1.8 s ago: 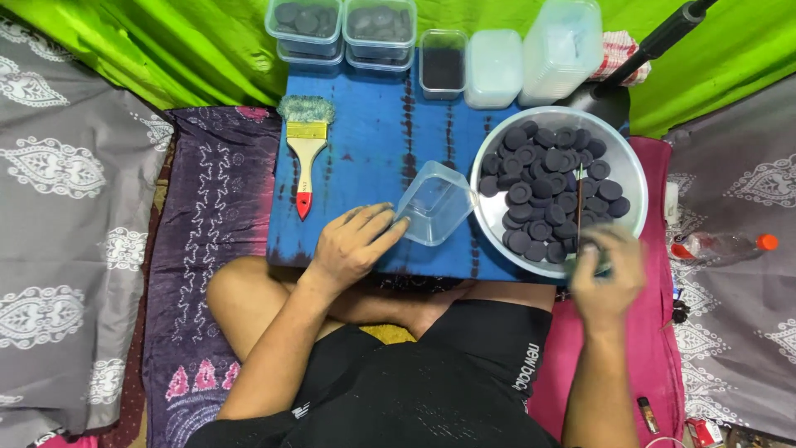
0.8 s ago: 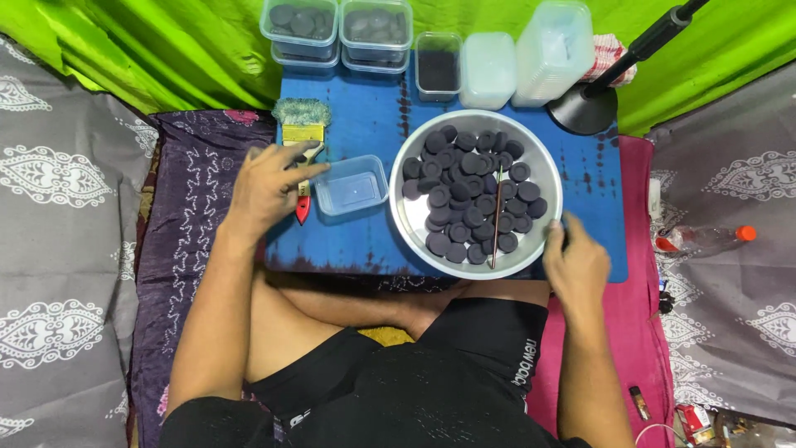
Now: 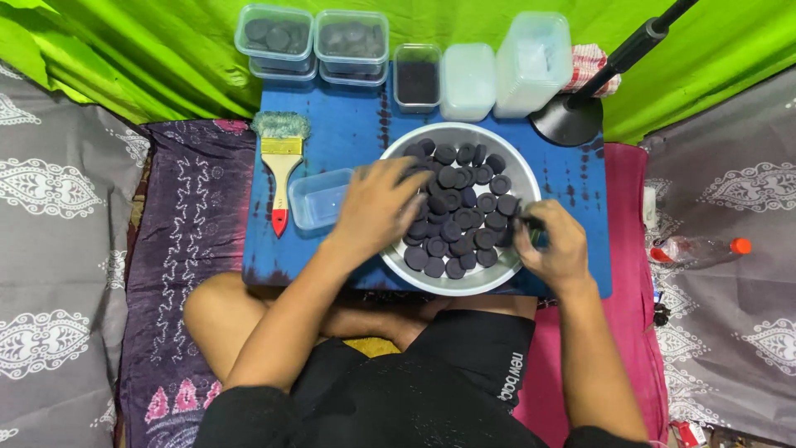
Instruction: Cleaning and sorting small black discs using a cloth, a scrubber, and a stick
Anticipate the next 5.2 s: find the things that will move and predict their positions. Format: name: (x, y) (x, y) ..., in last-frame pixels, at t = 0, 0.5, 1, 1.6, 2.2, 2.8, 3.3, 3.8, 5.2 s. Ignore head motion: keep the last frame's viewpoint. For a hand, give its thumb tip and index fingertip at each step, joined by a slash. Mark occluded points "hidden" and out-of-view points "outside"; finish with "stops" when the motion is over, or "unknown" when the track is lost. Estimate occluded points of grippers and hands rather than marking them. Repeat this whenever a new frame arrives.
thin brown stick brush: (525, 249) (517, 259) (473, 253) (473, 256) (473, 256) (473, 256) (473, 256) (473, 256) (533, 223)
wooden brush handle with red tip: (280, 189) (280, 189) (280, 187) (328, 188) (456, 234) (505, 253) (733, 77) (598, 36) (608, 40)
green bristle brush head with gold band: (281, 132) (281, 132) (279, 132) (401, 135) (588, 225) (574, 218) stops
left hand: (420, 197)/(429, 176) (308, 237)/(286, 188) (287, 214)/(268, 183) (304, 217)/(319, 188) (426, 246)/(444, 204) (501, 267)/(503, 241) (426, 260)/(437, 255) (414, 258)/(429, 254) (429, 174)/(454, 159)
right hand: (516, 221)/(521, 216) (500, 237)/(500, 235) (512, 235)/(488, 223) (528, 231)/(535, 190) (606, 235)/(621, 214) (504, 281)/(499, 249) (705, 93)/(718, 69) (641, 45)/(636, 27) (501, 210)/(494, 204)

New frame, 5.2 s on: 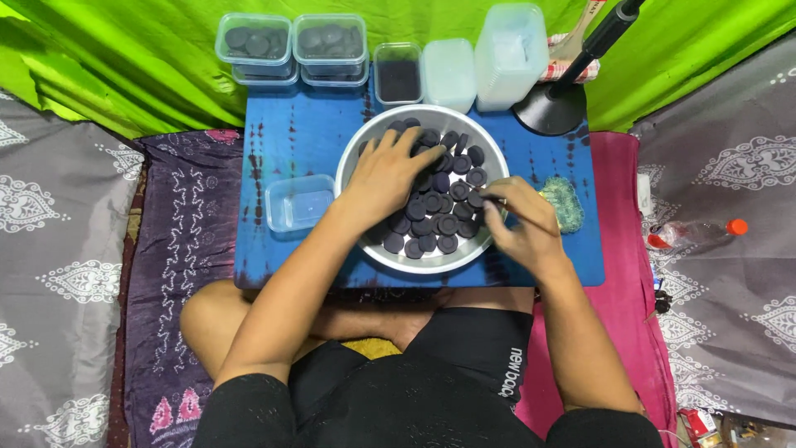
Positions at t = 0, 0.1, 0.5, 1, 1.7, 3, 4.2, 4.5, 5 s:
empty clear plastic container: (300, 204) (300, 204) (300, 204) (300, 204) (287, 165) stops
thin brown stick brush: (516, 212) (532, 201) (548, 146) (442, 204) (461, 173) (492, 160) (507, 154) (507, 151) (505, 166)
small black disc: hidden hidden hidden (395, 199) hidden (417, 129) (422, 136) (423, 136) (426, 142)
left hand: (410, 170)/(434, 153) (410, 168)/(433, 160) (402, 169)/(413, 147) (408, 205)/(414, 180) (308, 188)/(293, 126) (419, 137)/(424, 110) (422, 141)/(433, 119) (422, 141)/(436, 120) (419, 130)/(440, 122)
right hand: (483, 201)/(475, 195) (495, 195)/(494, 190) (511, 133)/(498, 129) (416, 213)/(417, 178) (436, 184)/(435, 151) (455, 146)/(450, 140) (464, 145)/(455, 144) (457, 141)/(455, 140) (454, 147)/(445, 147)

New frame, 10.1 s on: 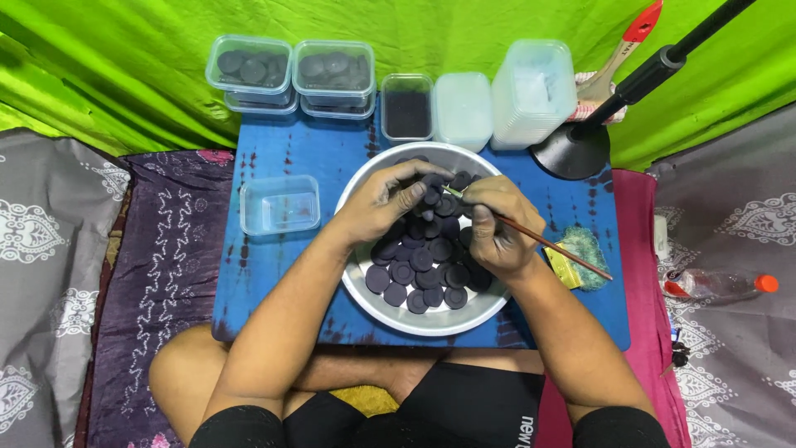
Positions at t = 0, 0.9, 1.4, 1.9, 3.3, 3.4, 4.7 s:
thin brown stick brush: (527, 233) (509, 244) (535, 242) stops
green bristle brush head with gold band: (576, 259) (576, 259) (571, 266) (567, 271) (586, 273) (622, 271) (434, 178)
small black disc: (432, 188) (396, 149) (399, 154) (405, 156) (412, 161) stops
left hand: (425, 175)/(450, 165) (388, 145)/(410, 128) (393, 153)/(414, 134) (402, 160)/(418, 135) (413, 165)/(427, 140) (414, 172)/(424, 141) (425, 172)/(427, 141)
right hand: (480, 206)/(464, 200) (499, 195)/(486, 195) (544, 255)/(520, 245) (563, 292)/(557, 248) (565, 275)/(575, 245) (649, 264)/(647, 231) (448, 182)/(452, 150)

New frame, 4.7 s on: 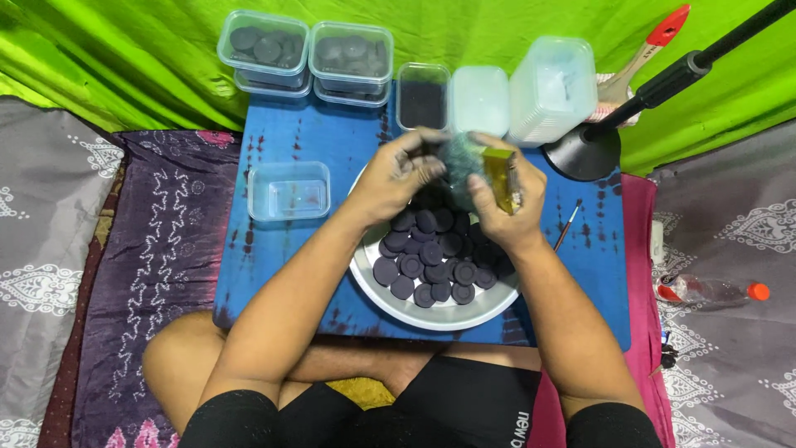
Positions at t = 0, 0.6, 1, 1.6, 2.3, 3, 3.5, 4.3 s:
green bristle brush head with gold band: (480, 172) (490, 169) (488, 172) (480, 172) (524, 145) (493, 157) stops
small black disc: (435, 152) (447, 165) (443, 163) (438, 147) (432, 198) (252, 48) (260, 48) hidden
left hand: (446, 166)/(448, 134) (457, 180)/(463, 151) (451, 177)/(456, 147) (448, 161)/(448, 128) (435, 207)/(442, 193) (283, 89)/(272, 43) (278, 80)/(273, 47) (422, 216)/(420, 176)
right hand: (472, 177)/(477, 145) (486, 170)/(491, 134) (483, 172)/(486, 140) (478, 172)/(477, 141) (533, 123)/(528, 116) (495, 146)/(485, 134) (495, 143)/(484, 133) (478, 143)/(484, 151)

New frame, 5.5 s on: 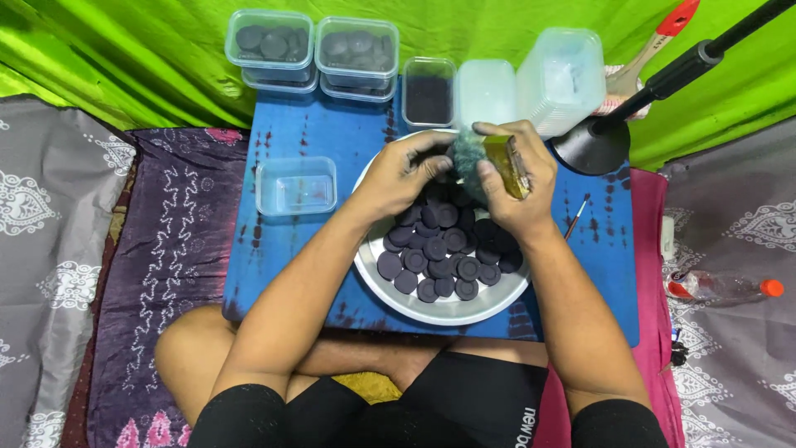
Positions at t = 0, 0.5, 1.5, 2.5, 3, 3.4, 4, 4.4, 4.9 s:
green bristle brush head with gold band: (486, 164) (478, 167) (487, 159) (486, 159) (490, 156) (491, 152) (489, 150) (498, 134) (475, 153)
small black disc: (443, 154) (438, 139) (450, 146) (445, 147) (452, 166) (453, 162) (448, 158) (450, 152) (426, 137)
left hand: (451, 158)/(459, 137) (442, 144)/(452, 118) (456, 164)/(455, 125) (454, 164)/(450, 128) (458, 186)/(454, 148) (459, 178)/(455, 144) (457, 180)/(452, 144) (456, 165)/(455, 128) (434, 140)/(434, 114)
right hand: (480, 161)/(479, 133) (468, 174)/(468, 137) (481, 161)/(486, 128) (477, 162)/(481, 127) (483, 156)/(487, 121) (487, 157)/(491, 120) (484, 152)/(488, 117) (483, 143)/(504, 100) (464, 159)/(472, 136)

